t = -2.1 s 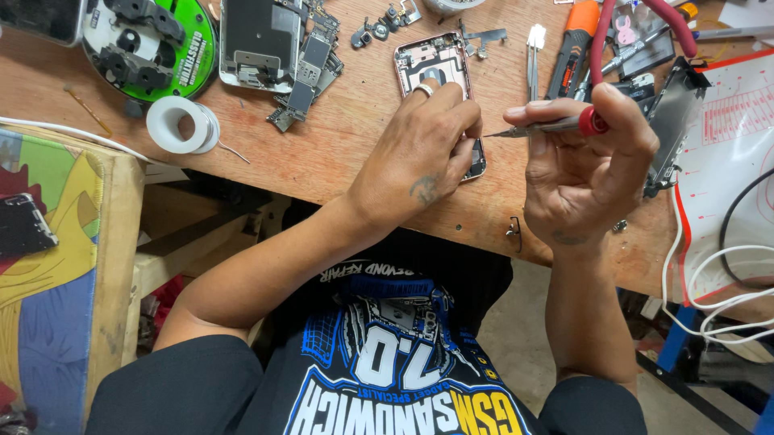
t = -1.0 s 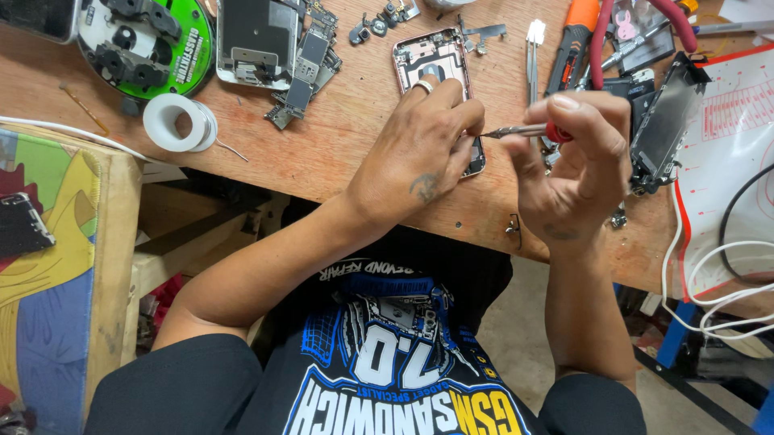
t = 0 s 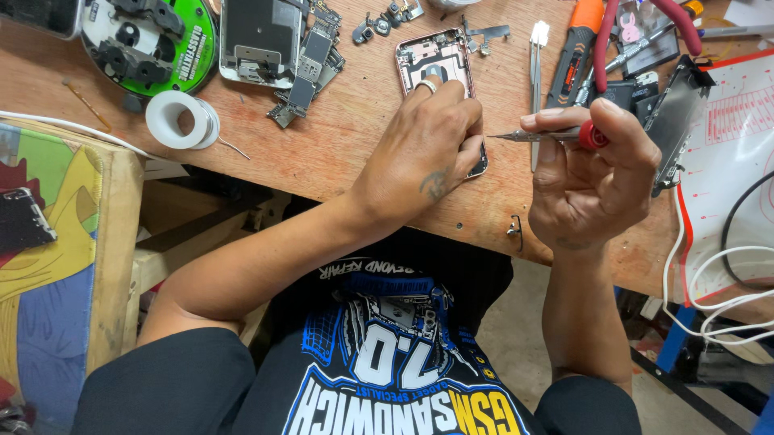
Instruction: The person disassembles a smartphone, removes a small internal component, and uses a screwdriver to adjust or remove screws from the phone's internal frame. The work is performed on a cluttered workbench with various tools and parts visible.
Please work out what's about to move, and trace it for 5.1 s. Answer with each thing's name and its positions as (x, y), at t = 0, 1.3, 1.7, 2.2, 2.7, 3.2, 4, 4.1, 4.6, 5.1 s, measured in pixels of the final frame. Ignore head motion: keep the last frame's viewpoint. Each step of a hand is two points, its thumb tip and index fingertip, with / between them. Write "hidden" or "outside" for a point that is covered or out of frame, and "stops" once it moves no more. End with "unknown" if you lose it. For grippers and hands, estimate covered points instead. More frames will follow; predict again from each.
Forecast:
red-capped precision screwdriver: (550, 135) (542, 123) (542, 123) (542, 123) (542, 123) (542, 123) (542, 123) (542, 123) (542, 123) (546, 114)
metal tweezers: (535, 97) (535, 97) (550, 68) (492, 170) (497, 169) (496, 165) (496, 165) (498, 159) (503, 24) (518, 68)
left hand: (480, 137)/(467, 135) (476, 140)/(470, 127) (473, 138)/(472, 127) (474, 140)/(472, 131) (474, 142)/(472, 133) (472, 142)/(472, 134) (474, 139)/(471, 132) (474, 139)/(471, 132) (476, 150)/(469, 137) (472, 125)/(476, 112)
right hand: (544, 135)/(604, 108) (521, 92)/(531, 78) (549, 90)/(564, 91) (493, 193)/(499, 175) (492, 188)/(498, 172) (496, 187)/(500, 174) (493, 176)/(503, 173) (498, 175)/(508, 168) (510, 42)/(512, 24) (519, 96)/(534, 79)

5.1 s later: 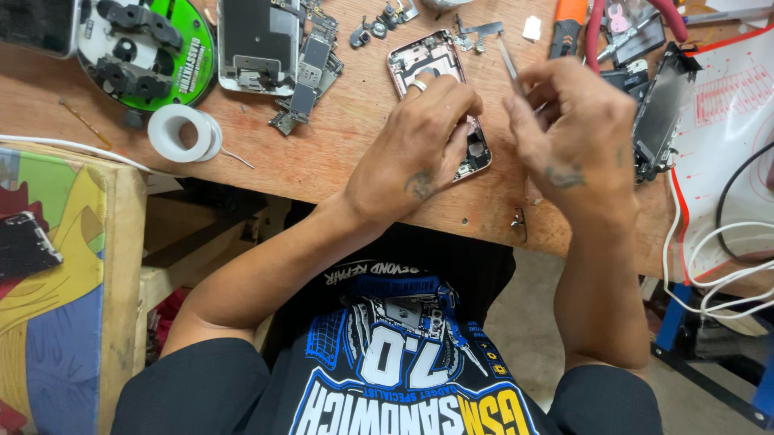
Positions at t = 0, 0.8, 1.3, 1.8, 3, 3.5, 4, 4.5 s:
red-capped precision screwdriver: (541, 113) (548, 97) (586, 108) (534, 124) (519, 132) (504, 144) (515, 132) (511, 139)
metal tweezers: (514, 75) (503, 121) stops
left hand: (469, 127)/(472, 115) (463, 129)/(467, 126) (459, 124)/(468, 121) (458, 121)/(469, 119) (462, 123)/(469, 120) (461, 126)/(469, 119) (459, 124)/(468, 119) (448, 135)/(460, 129)
right hand: (513, 97)/(527, 80) (545, 92)/(575, 44) (554, 99)/(568, 97) (502, 118)/(546, 92) (483, 139)/(547, 82) (477, 154)/(513, 116) (506, 146)/(533, 95) (500, 151)/(535, 102)

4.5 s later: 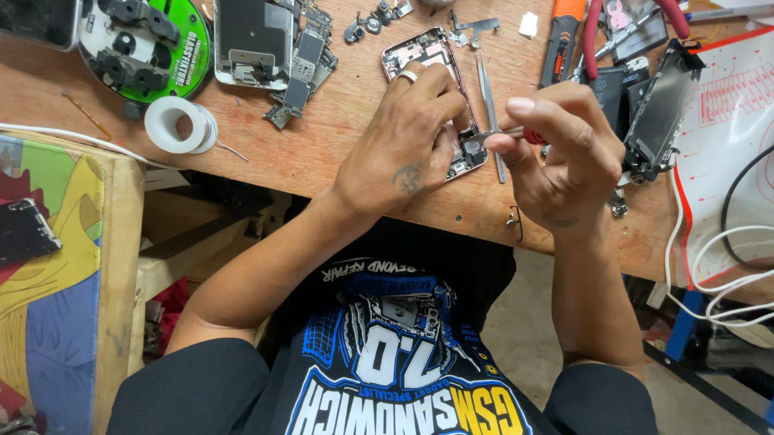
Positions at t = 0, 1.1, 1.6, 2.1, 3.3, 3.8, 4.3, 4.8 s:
red-capped precision screwdriver: (505, 134) (519, 113) (527, 114) (540, 87) (543, 144) (524, 148) stops
left hand: (445, 131)/(457, 125) (454, 141)/(449, 138) (448, 140)/(463, 132) (449, 142)/(460, 132) (450, 135)/(466, 134) stops
right hand: (495, 146)/(530, 97) (500, 123)/(560, 57) (506, 122)/(571, 56) (524, 86)/(590, 25) (521, 146)/(599, 100) (501, 152)/(557, 112) (497, 157)/(552, 120) (495, 152)/(546, 115)

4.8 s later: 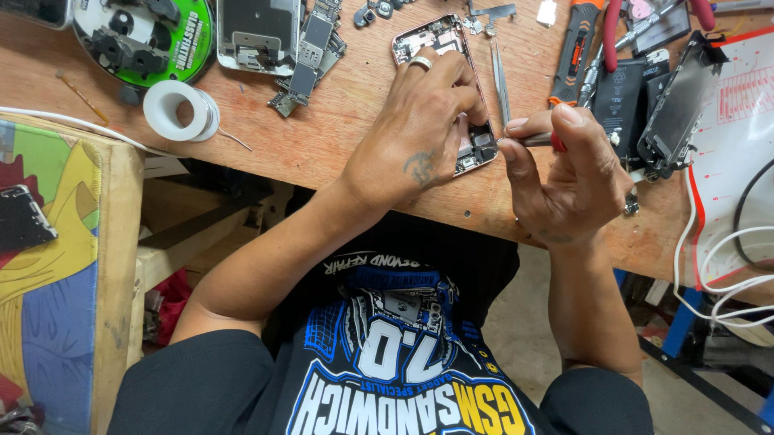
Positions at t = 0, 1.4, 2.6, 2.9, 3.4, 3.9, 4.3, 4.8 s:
red-capped precision screwdriver: (535, 140) (556, 143) (539, 155) (539, 158) (546, 152) (546, 151) (530, 149) (545, 149)
right hand: (506, 143)/(565, 103) (541, 144)/(620, 102) (543, 158)/(567, 126) (543, 165)/(577, 133) (553, 173)/(591, 125) (549, 150)/(586, 117) (517, 146)/(545, 126) (533, 150)/(564, 129)

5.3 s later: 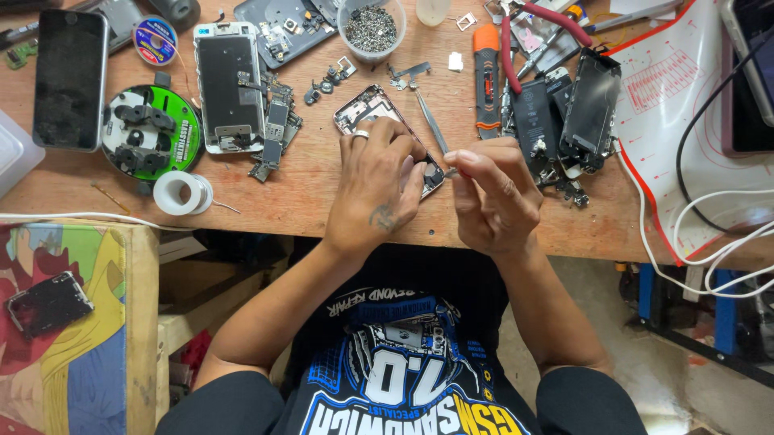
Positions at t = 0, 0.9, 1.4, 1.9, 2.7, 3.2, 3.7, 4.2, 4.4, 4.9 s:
red-capped precision screwdriver: (456, 170) (471, 184) (473, 193) (479, 166) (457, 176) (444, 181) (440, 182) (445, 182) (440, 182) (450, 168)
opened rose-gold phone frame: (389, 144) (392, 158) (396, 161) (392, 159) stops
left hand: (422, 168)/(420, 156) (410, 175)/(425, 166) (413, 179)/(426, 176) (411, 183)/(421, 167) (411, 176)/(425, 175) (410, 174)/(422, 174) stops
right hand: (450, 175)/(460, 159) (459, 184)/(478, 160) (466, 181)/(489, 153) (466, 167)/(512, 128) (444, 182)/(477, 155) (424, 189)/(450, 154) (439, 184)/(447, 151) (442, 183)/(460, 149) (435, 189)/(457, 151) (441, 176)/(465, 134)

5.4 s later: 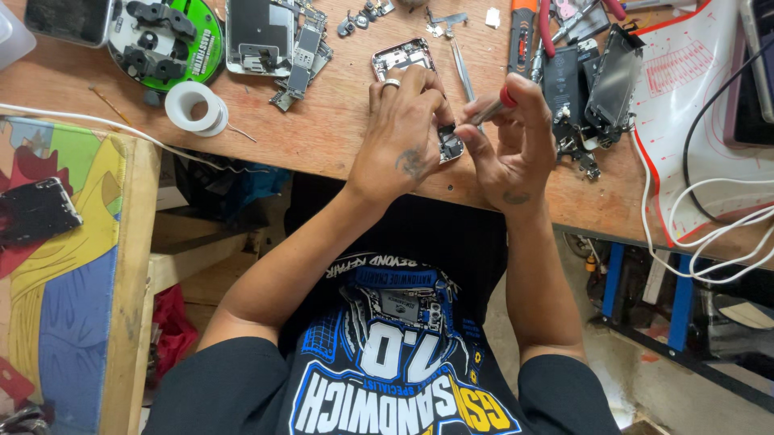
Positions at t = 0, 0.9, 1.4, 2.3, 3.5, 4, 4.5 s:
red-capped precision screwdriver: (485, 115) (486, 125) (469, 143) (483, 129) (491, 123) (485, 128) (479, 134)
right hand: (461, 135)/(513, 81) (463, 134)/(517, 88) (446, 153)/(484, 123) (486, 137)/(500, 98) (473, 133)/(532, 86) (466, 138)/(515, 97) (463, 144)/(501, 112)

